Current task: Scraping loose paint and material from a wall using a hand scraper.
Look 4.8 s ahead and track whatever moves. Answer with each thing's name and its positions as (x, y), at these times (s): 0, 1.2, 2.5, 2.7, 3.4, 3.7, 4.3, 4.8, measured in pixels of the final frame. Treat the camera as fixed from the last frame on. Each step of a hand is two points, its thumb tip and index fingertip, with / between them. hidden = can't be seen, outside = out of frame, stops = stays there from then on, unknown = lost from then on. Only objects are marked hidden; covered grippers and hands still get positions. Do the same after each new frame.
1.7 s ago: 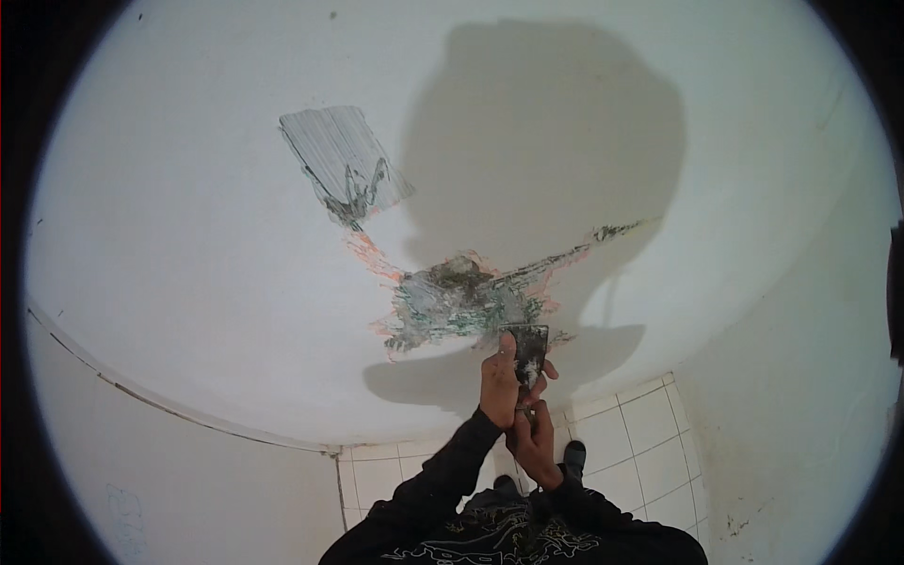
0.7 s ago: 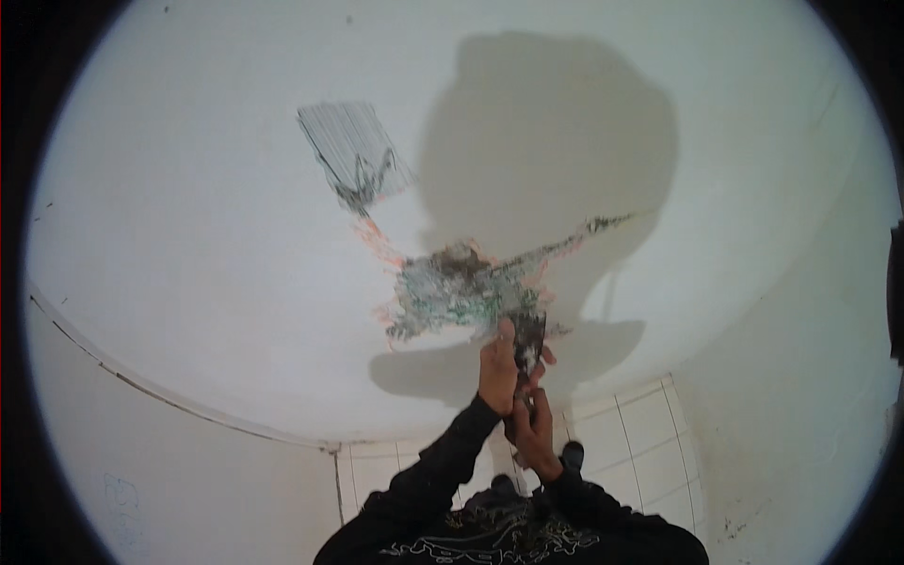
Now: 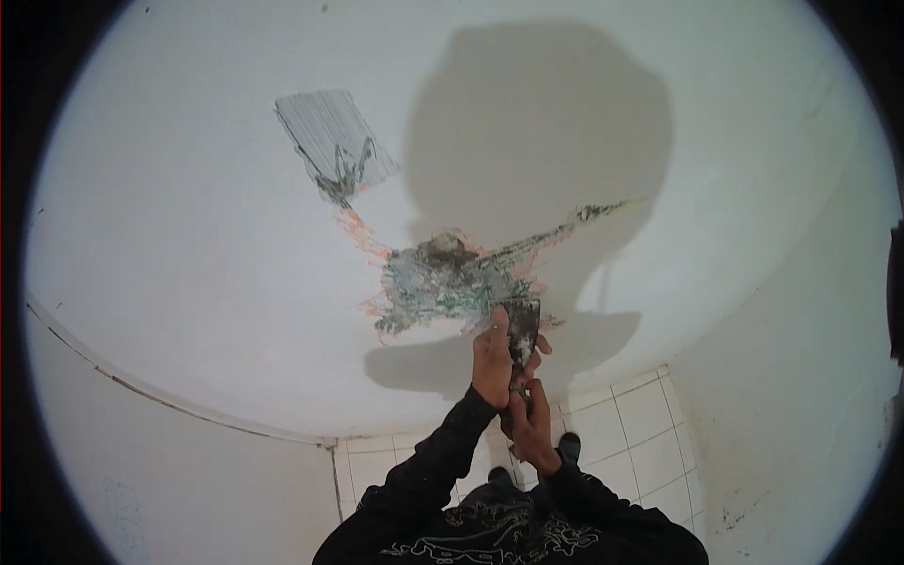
left hand: (495, 306)/(535, 325) (494, 300)/(537, 311) stops

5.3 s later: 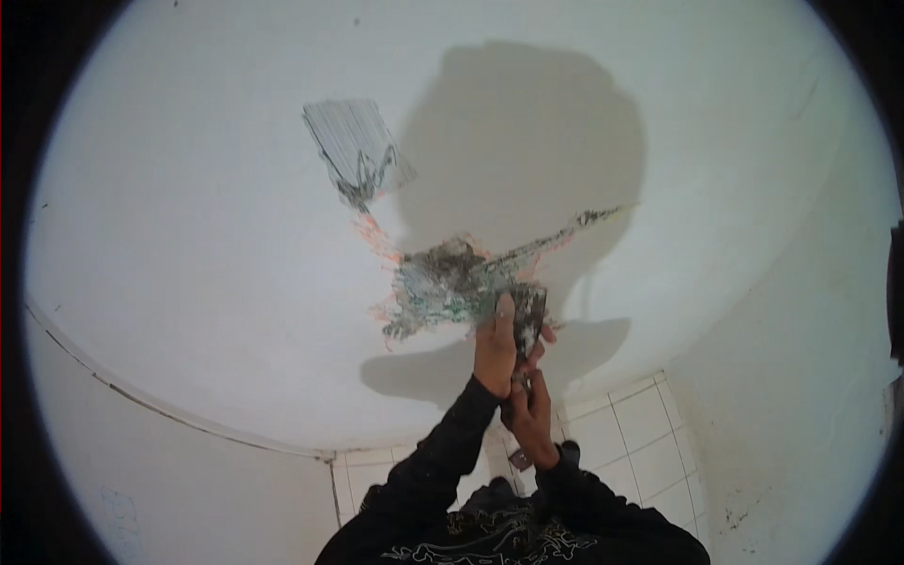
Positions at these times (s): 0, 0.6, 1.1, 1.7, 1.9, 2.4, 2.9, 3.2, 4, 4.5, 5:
metal hand scraper with grey handle: (521, 360) (524, 360) (525, 360) (525, 362) (521, 365) (523, 360) (511, 363) (482, 392) (591, 375) (635, 338) (561, 339)
left hand: (504, 296)/(543, 311) (507, 295)/(543, 314) (505, 296)/(542, 307) (504, 293)/(544, 306) (503, 302)/(542, 315) (505, 294)/(544, 315) (509, 303)/(536, 311) (476, 345)/(503, 345) (551, 357)/(575, 350) (561, 371)/(559, 357) (453, 362)/(421, 368)
right hand: (514, 384)/(512, 382) (516, 382)/(515, 383) (519, 385)/(519, 386) (517, 383)/(518, 387) (517, 387)/(517, 388) (517, 384)/(515, 383) (514, 380)/(500, 382) (490, 415)/(475, 425) (624, 404)/(620, 379) (682, 341)/(683, 346) (578, 354)/(602, 354)

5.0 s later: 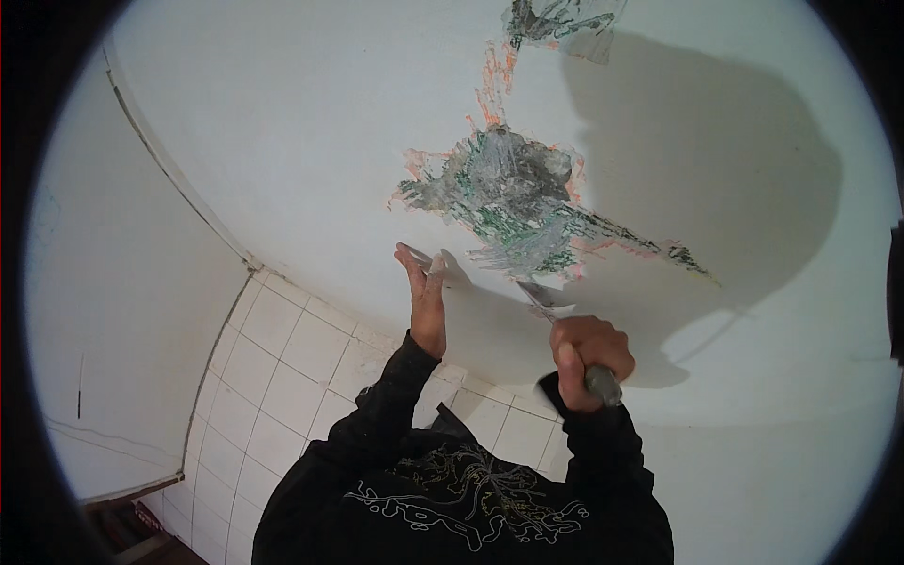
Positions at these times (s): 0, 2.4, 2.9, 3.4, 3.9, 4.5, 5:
metal hand scraper with grey handle: (565, 335) (579, 379) (581, 386) (561, 378) (565, 376) (572, 361) (555, 343)
left hand: (436, 267)/(400, 249) (418, 273)/(394, 252) (419, 266)/(392, 247) (432, 269)/(402, 247) (448, 274)/(428, 242) (453, 277)/(435, 242) (458, 278)/(424, 245)
right hand: (570, 363)/(587, 381) (563, 440)/(581, 444) (568, 438)/(588, 447) (539, 407)/(551, 411) (545, 418)/(567, 436) (544, 408)/(565, 412) (535, 390)/(548, 401)

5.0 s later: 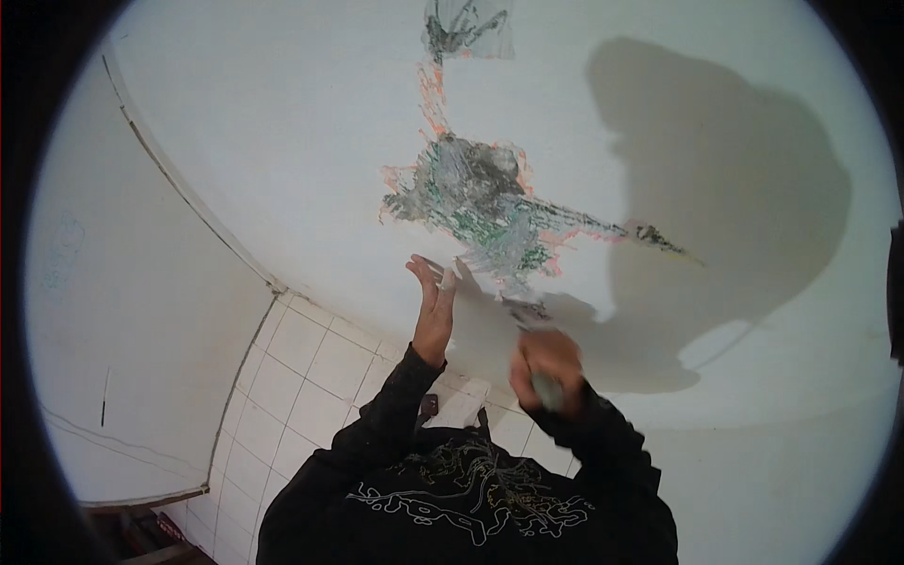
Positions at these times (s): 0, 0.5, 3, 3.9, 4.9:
metal hand scraper with grey handle: (535, 339) (536, 343) (531, 341) (541, 358) (522, 336)
right hand: (520, 386)/(530, 395) (508, 404)/(531, 405) (516, 405)/(522, 402) (520, 383)/(541, 392) (497, 400)/(510, 403)

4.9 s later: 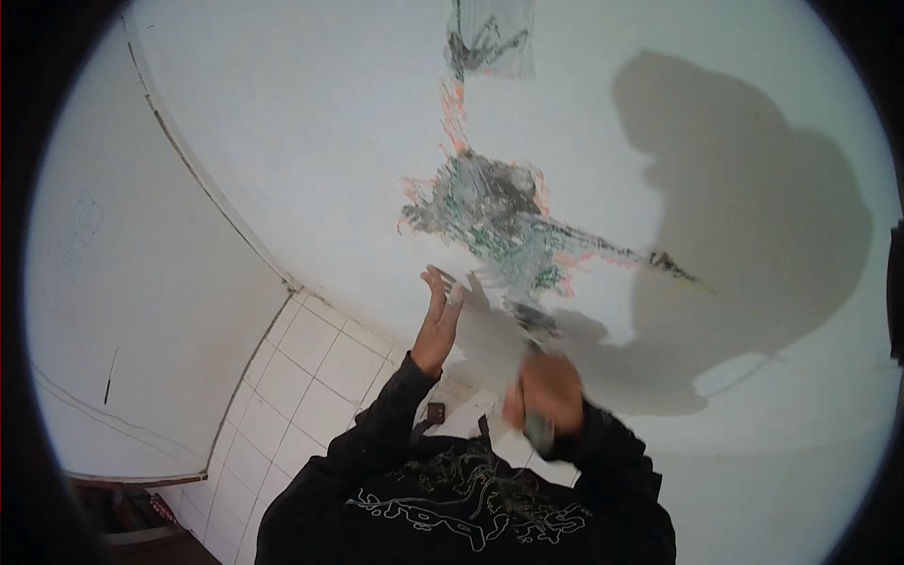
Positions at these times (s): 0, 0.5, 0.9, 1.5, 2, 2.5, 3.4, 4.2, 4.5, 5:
metal hand scraper with grey handle: (534, 355) (529, 355) (527, 384) (523, 356) (526, 359) (522, 355) (527, 360) (516, 365) (515, 374) (511, 385)
right hand: (504, 416)/(517, 420) (498, 399)/(519, 409) (498, 415)/(515, 422) (503, 412)/(509, 414) (492, 417)/(517, 421) (497, 405)/(515, 406) (495, 408)/(504, 410) (496, 421)/(504, 416) (484, 416)/(505, 415) (486, 412)/(502, 421)

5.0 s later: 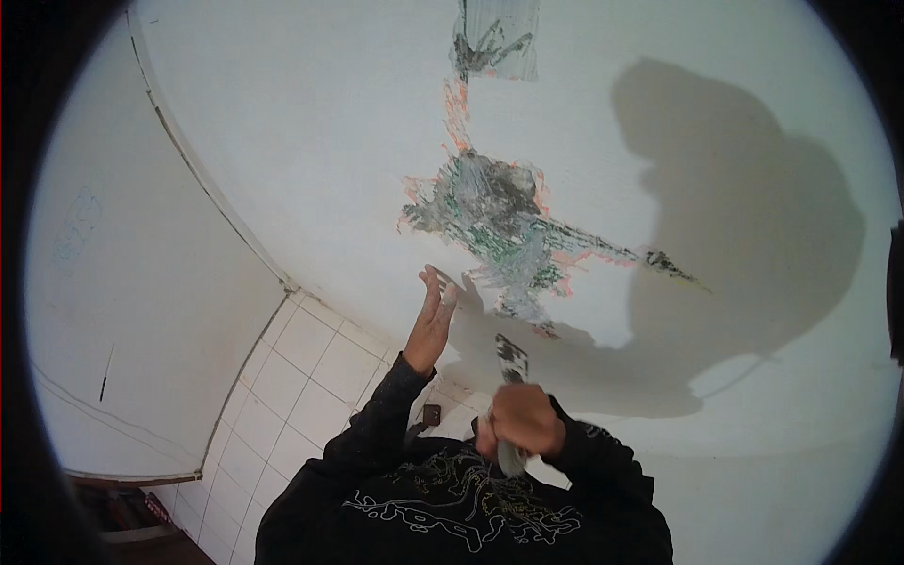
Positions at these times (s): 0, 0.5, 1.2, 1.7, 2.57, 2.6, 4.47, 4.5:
metal hand scraper with grey handle: (513, 384) (528, 390) (517, 390) (520, 387) (524, 386) (525, 391) (527, 332) (527, 342)
right hand: (486, 411)/(503, 419) (495, 425)/(490, 411) (491, 413)/(502, 416) (486, 419)/(497, 421) (489, 414)/(512, 413) (493, 414)/(514, 416) (506, 386)/(525, 391) (509, 398)/(527, 400)

